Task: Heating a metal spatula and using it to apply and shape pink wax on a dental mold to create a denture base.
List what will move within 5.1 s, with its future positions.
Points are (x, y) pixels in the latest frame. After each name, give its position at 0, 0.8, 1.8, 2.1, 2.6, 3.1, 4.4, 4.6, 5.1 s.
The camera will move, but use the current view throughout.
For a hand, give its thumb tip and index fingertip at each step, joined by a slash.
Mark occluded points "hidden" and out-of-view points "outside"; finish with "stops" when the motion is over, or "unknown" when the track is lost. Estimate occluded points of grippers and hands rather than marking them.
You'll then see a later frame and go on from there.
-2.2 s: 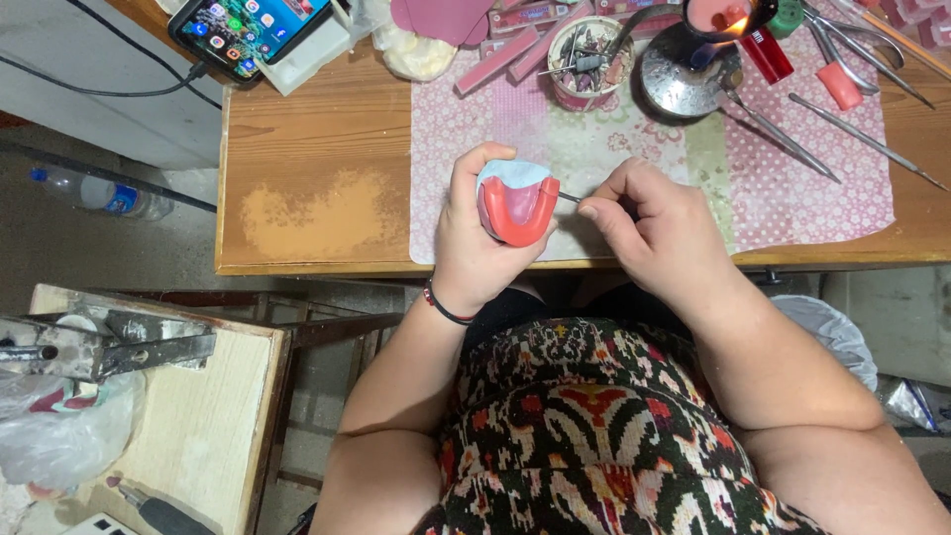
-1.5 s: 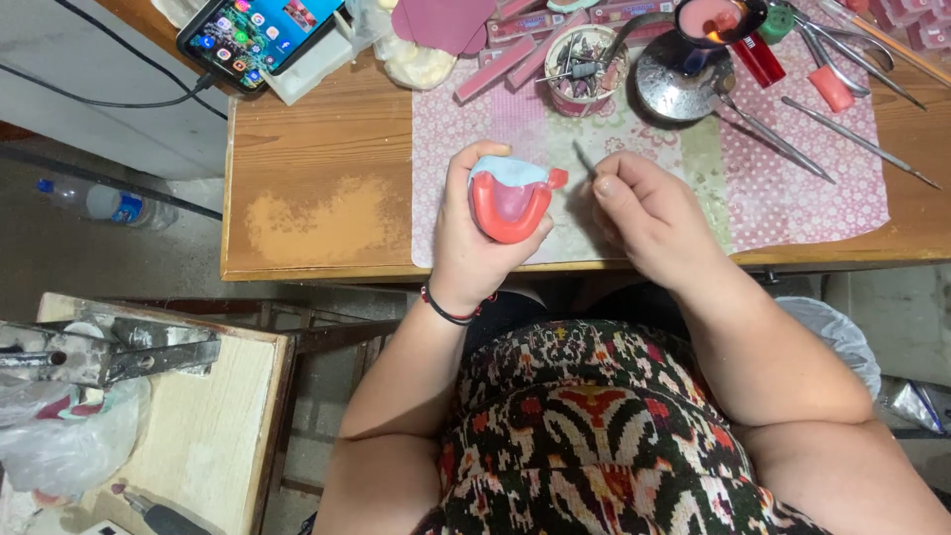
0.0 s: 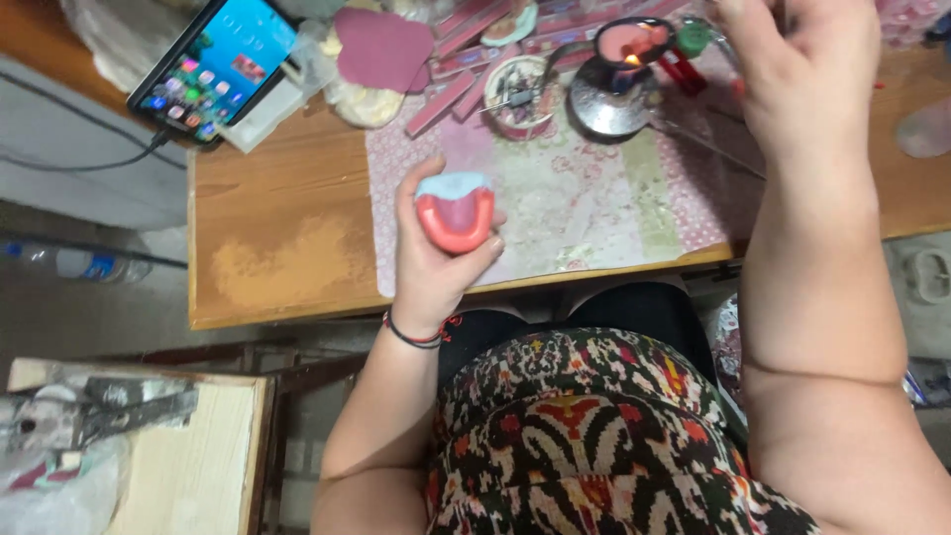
small metal wax knife: hidden (538, 167) (508, 190) (507, 192) (509, 196) (508, 201) (508, 215) stops
left hand: (502, 243)/(443, 168) (480, 236)/(458, 135) (465, 234)/(480, 151) (464, 230)/(480, 153) (465, 225)/(480, 165) (468, 222)/(476, 163) (470, 218)/(474, 161) (473, 217)/(474, 161) (466, 231)/(481, 162)

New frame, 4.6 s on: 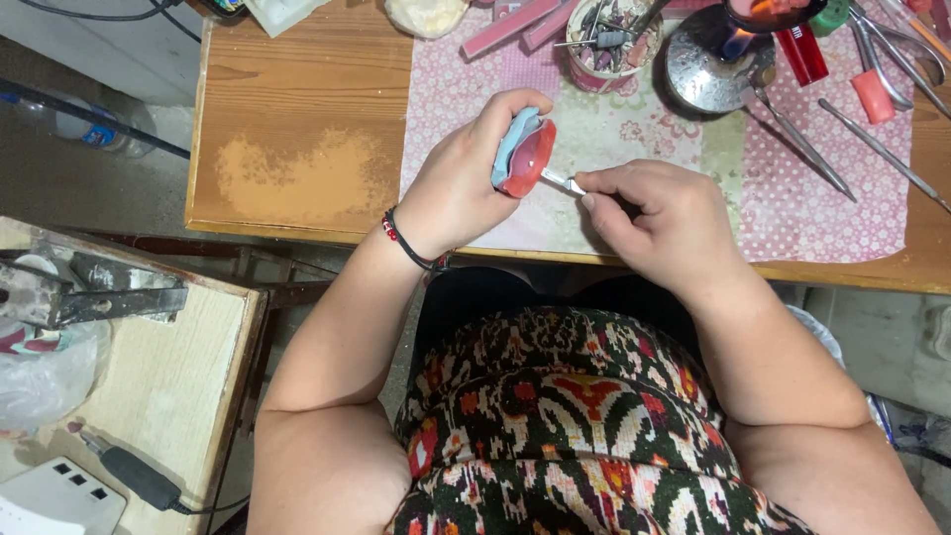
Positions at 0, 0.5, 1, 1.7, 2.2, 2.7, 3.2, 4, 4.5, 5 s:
blue dental mold with pink wax rim: (523, 152) (522, 155) (519, 154) (524, 155) (527, 154) (528, 148) (526, 142) (501, 134) (491, 129) (485, 137)
small metal wax knife: (566, 183) (571, 183) (564, 180) (563, 187) (562, 188) (564, 190) (568, 194) (663, 174) (591, 166) (755, 174)
U-shaped pink wax strip: hidden hidden hidden hidden hidden hidden (556, 159) (611, 167) hidden hidden
left hand: (524, 175)/(544, 109) (513, 190)/(553, 112) (518, 184)/(541, 116) (521, 177)/(541, 113) (519, 174)/(539, 108) (519, 169)/(535, 103) (528, 181)/(530, 99) (531, 186)/(512, 87) (531, 177)/(498, 80) (529, 185)/(492, 76)
right hand: (589, 198)/(580, 185) (582, 201)/(585, 178) (577, 197)/(587, 181) (574, 208)/(582, 194) (581, 206)/(579, 191) (584, 207)/(581, 193) (589, 207)/(585, 193) (694, 184)/(688, 178) (602, 173)/(586, 142) (777, 180)/(761, 164)

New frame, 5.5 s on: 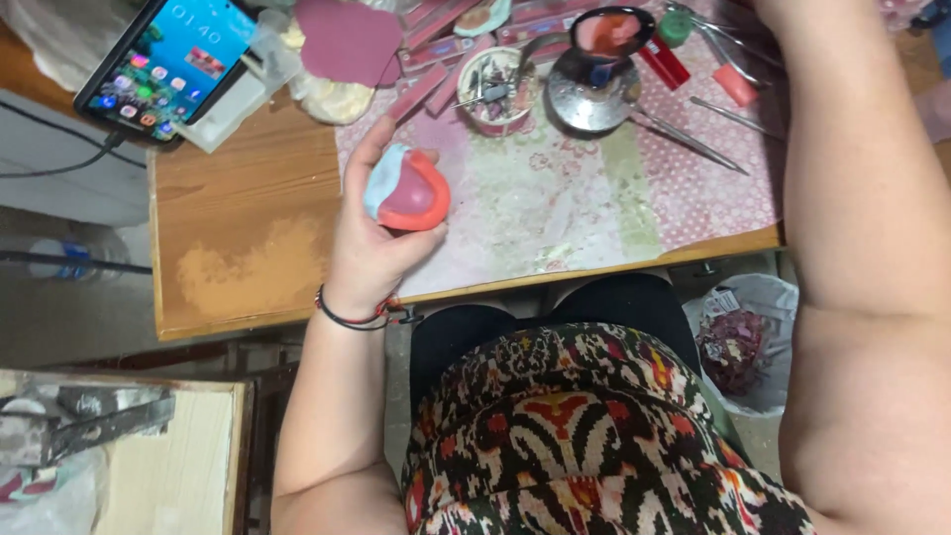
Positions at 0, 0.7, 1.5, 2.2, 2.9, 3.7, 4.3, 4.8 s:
blue dental mold with pink wax rim: (406, 189) (447, 203) (461, 216) (456, 201) (462, 206) (465, 211) stops
small metal wax knife: (597, 169) (530, 162) (516, 156) (480, 164) (490, 172) (491, 179) (499, 187) (503, 193)
left hand: (443, 220)/(387, 119) (458, 248)/(422, 151) (475, 257)/(453, 160) (469, 236)/(457, 160) (474, 242)/(461, 173) (476, 246)/(461, 180) stops
right hand: outside (508, 186)/(497, 175) (525, 183)/(506, 176) (482, 244)/(530, 179) (492, 246)/(541, 184) (491, 247)/(538, 188) (496, 246)/(550, 199) (495, 238)/(554, 202)

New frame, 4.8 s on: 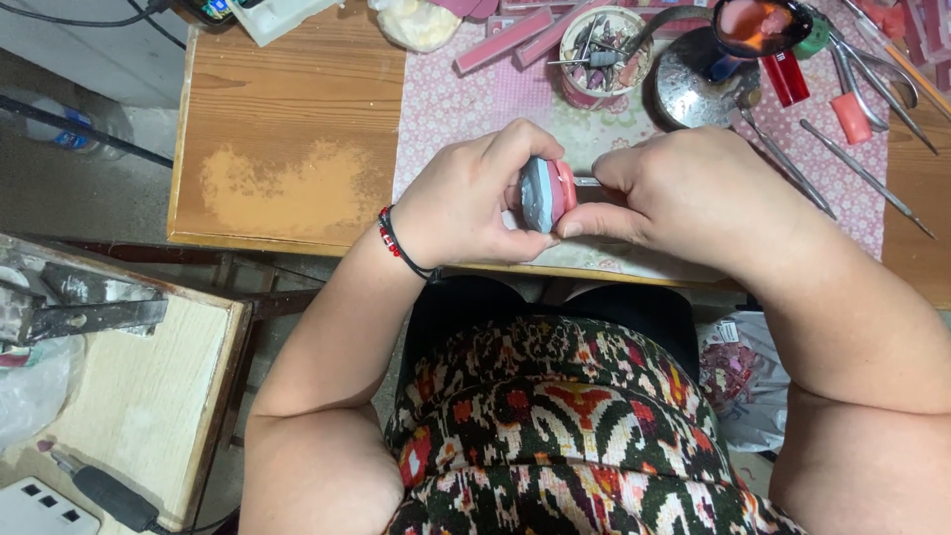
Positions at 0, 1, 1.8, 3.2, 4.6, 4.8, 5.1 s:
blue dental mold with pink wax rim: (547, 195) (545, 180) (547, 175) (555, 165) (552, 158) stops
left hand: (541, 238)/(550, 160) (547, 231)/(542, 148) (556, 221)/(545, 143) (563, 223)/(558, 125) (557, 188)/(550, 130) (555, 182)/(550, 131) (553, 175)/(545, 127)
right hand: (567, 229)/(638, 204) (570, 226)/(638, 192) (563, 237)/(645, 197) (573, 196)/(652, 187) (551, 215)/(643, 185) (546, 220)/(642, 183) (544, 216)/(635, 185)

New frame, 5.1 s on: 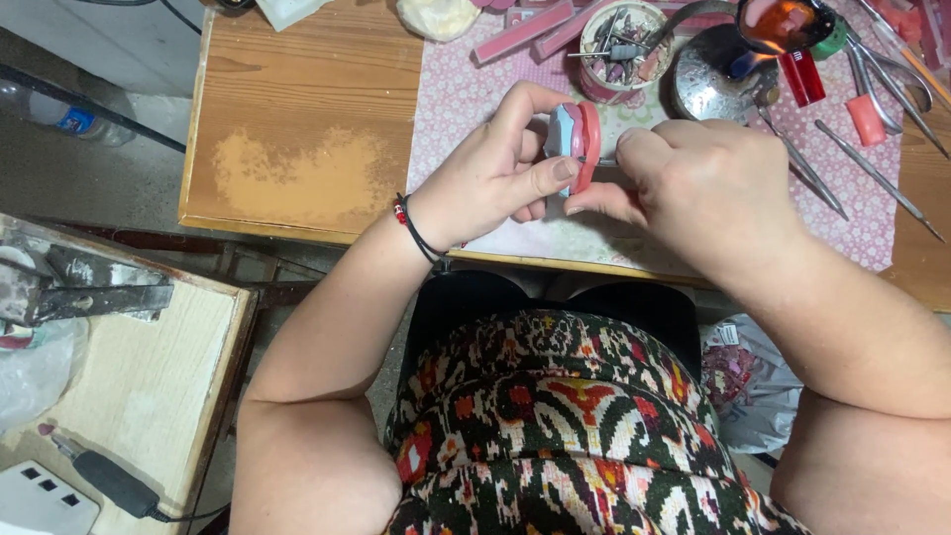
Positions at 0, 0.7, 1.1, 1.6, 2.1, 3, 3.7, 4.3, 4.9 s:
blue dental mold with pink wax rim: (572, 147) (581, 156) (592, 183) (576, 173) (561, 149) (567, 150) (566, 136) (561, 146) (558, 142)
small metal wax knife: (608, 162) (656, 144) (700, 127) hidden hidden hidden hidden (589, 154) (590, 160)
round metal spirit burner: (721, 76) (721, 76) (721, 76) (721, 76) (721, 76) (724, 96) (720, 122) stops
thin pink wax trimming: hidden (598, 138) (633, 143) hidden hidden hidden hidden hidden hidden
left hand: (577, 166)/(567, 118) (576, 170)/(583, 124) (590, 211)/(605, 148) (569, 203)/(589, 119) (557, 158)/(571, 107) (566, 166)/(570, 107) (568, 151)/(574, 101) (562, 161)/(562, 112) (556, 159)/(555, 106)
right hand: (561, 208)/(655, 179) (588, 212)/(612, 85) (620, 161)/(628, 122) unknown

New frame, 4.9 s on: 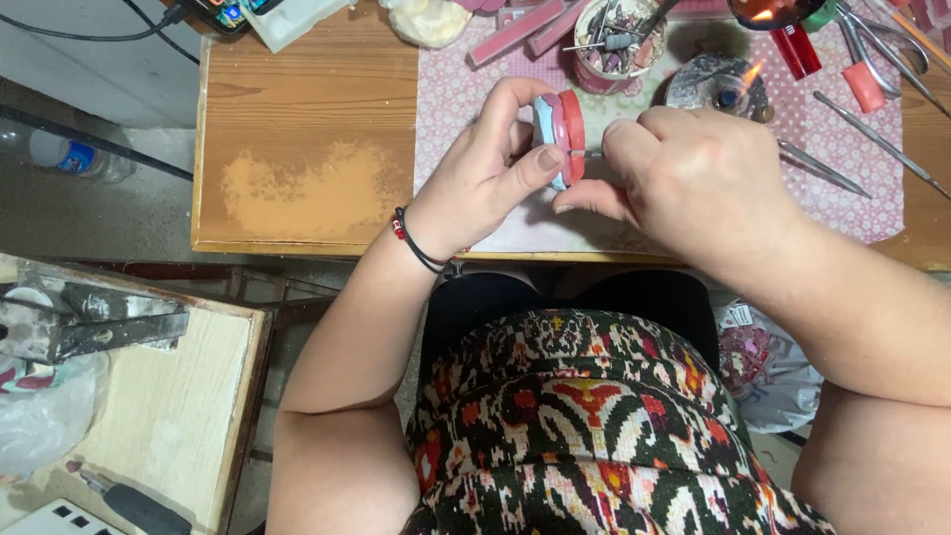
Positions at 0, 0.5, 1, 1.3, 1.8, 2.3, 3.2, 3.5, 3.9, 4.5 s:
blue dental mold with pink wax rim: (559, 138) (554, 133) (543, 118) (539, 110) (526, 92) (531, 93) (564, 148) (574, 131) (595, 126) (612, 131)
small metal wax knife: (591, 153) (587, 158) (580, 157) (586, 151) hidden hidden (815, 126) (815, 126) hidden hidden
long metal wax spatula: (811, 163) (811, 163) (811, 163) (811, 163) (811, 163) (811, 163) (806, 157) (830, 163) outside (922, 88)
left hand: (559, 154)/(552, 103) (553, 147)/(553, 104) (537, 125)/(540, 91) (533, 118)/(531, 80) (518, 107)/(509, 59) (543, 127)/(514, 61) (593, 186)/(550, 90) (594, 177)/(565, 64) (639, 184)/(603, 76) (633, 182)/(622, 75)
right hand: (555, 204)/(645, 168) (552, 201)/(635, 173) (551, 179)/(624, 179) (558, 165)/(620, 183) (856, 18)/(889, 85) unknown

